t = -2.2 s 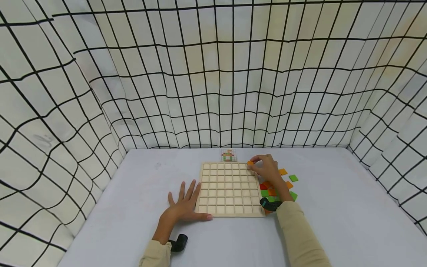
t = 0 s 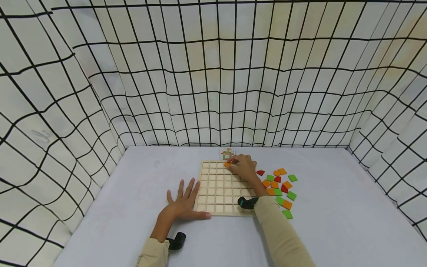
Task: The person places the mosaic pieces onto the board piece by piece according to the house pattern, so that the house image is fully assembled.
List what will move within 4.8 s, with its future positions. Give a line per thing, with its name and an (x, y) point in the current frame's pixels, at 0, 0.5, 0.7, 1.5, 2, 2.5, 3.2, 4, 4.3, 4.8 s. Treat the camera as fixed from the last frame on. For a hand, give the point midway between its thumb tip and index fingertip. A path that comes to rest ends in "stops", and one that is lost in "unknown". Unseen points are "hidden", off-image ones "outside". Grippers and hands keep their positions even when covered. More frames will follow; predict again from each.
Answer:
orange round tile: (277, 173) (277, 173) (277, 173) (277, 173) (277, 173) (277, 173) (277, 172) (267, 167) (258, 165) (245, 165)
right hand: (218, 163) (219, 163) (219, 163) (235, 159) (257, 157) (266, 170) (267, 170) (257, 166) (248, 165) (236, 164)

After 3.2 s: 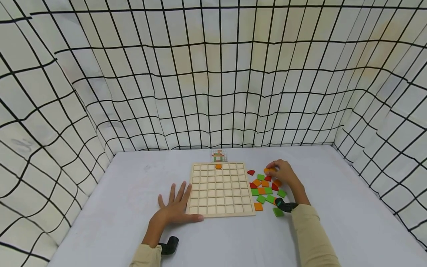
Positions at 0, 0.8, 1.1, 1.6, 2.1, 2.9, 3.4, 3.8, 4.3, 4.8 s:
orange round tile: (267, 171) (257, 166) (248, 165) (235, 166) (229, 166) stops
right hand: (258, 170) (248, 166) (239, 165) (226, 165) (219, 166) (217, 165) (217, 165) (217, 165) (224, 165) (237, 166)

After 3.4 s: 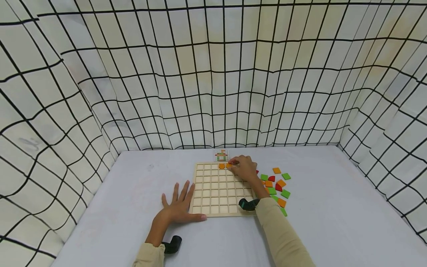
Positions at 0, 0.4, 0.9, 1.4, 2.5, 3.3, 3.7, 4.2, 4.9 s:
orange square tile: (277, 171) (277, 171) (277, 171) (277, 171) (277, 171) (276, 171) (270, 169) (253, 167) (225, 171)
right hand: (220, 165) (220, 164) (227, 164) (240, 165) (269, 172) (269, 171) (263, 170) (246, 167) (219, 172)

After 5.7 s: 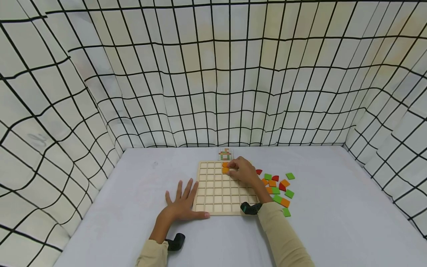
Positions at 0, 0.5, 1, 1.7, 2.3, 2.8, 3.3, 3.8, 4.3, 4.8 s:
red quarter-circle tile: (259, 172) (259, 172) (259, 172) (259, 172) (258, 171) (259, 171) (256, 169) (239, 170) (220, 173) (215, 175)
right hand: (219, 170) (219, 170) (219, 169) (239, 165) (250, 171) (251, 170) (249, 168) (232, 169) (213, 174) (207, 174)

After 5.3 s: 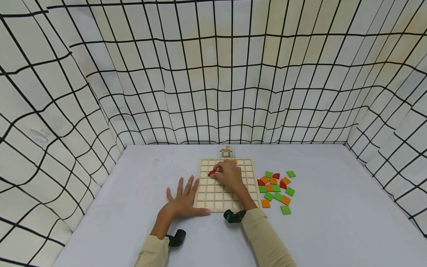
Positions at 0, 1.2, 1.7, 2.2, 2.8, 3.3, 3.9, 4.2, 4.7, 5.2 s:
green square tile: (269, 174) (269, 174) (269, 174) (269, 174) (269, 174) (269, 174) (268, 173) (268, 171) (267, 167) (264, 167)
right hand: (205, 172) (204, 173) (205, 172) (214, 169) (238, 164) (258, 170) (258, 171) (258, 170) (257, 166) (254, 166)

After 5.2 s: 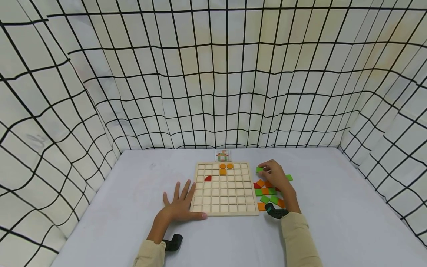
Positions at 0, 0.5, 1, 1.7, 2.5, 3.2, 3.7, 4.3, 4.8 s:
green square tile: (260, 170) (249, 172) (234, 173) (218, 177) stops
right hand: (250, 169) (240, 171) (224, 173) (209, 177) (206, 177) (207, 177) (218, 170) (259, 164) (277, 175)

